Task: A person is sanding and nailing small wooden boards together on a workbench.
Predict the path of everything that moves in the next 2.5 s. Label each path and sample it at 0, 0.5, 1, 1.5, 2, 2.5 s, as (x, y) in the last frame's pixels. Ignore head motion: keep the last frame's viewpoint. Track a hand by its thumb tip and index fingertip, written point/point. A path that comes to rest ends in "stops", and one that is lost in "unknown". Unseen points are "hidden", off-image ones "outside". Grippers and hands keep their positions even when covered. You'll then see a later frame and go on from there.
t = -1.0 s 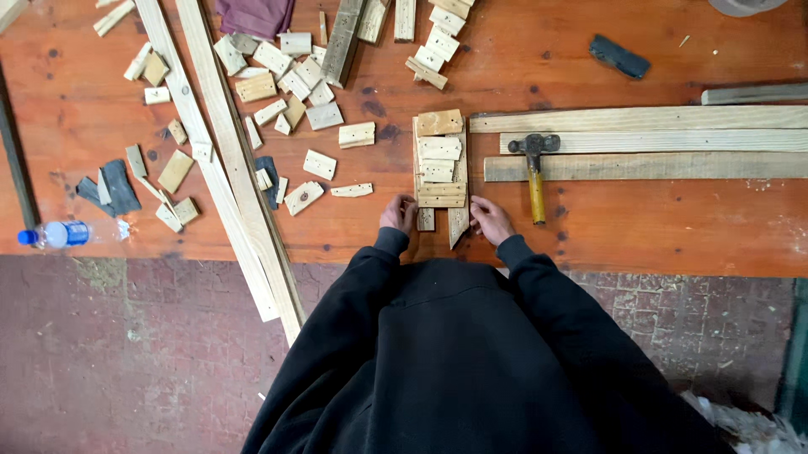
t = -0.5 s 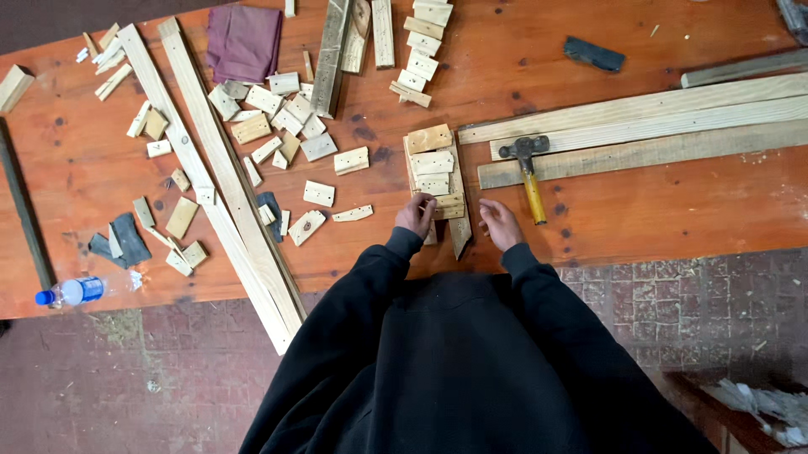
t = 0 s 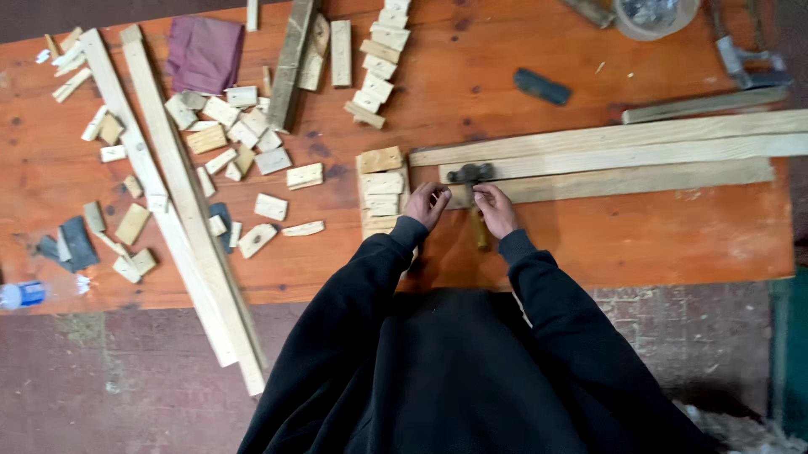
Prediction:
left hand: (450, 191)/(447, 191) (562, 120)/(557, 127) (616, 61)/(608, 68) (626, 38)/(619, 45) (621, 43)/(613, 53) (635, 34)/(632, 40)
right hand: (478, 194)/(475, 188) (608, 125)/(601, 120) (666, 47)/(667, 43) outside/(681, 2) (663, 18)/(670, 16) (654, 19)/(653, 15)

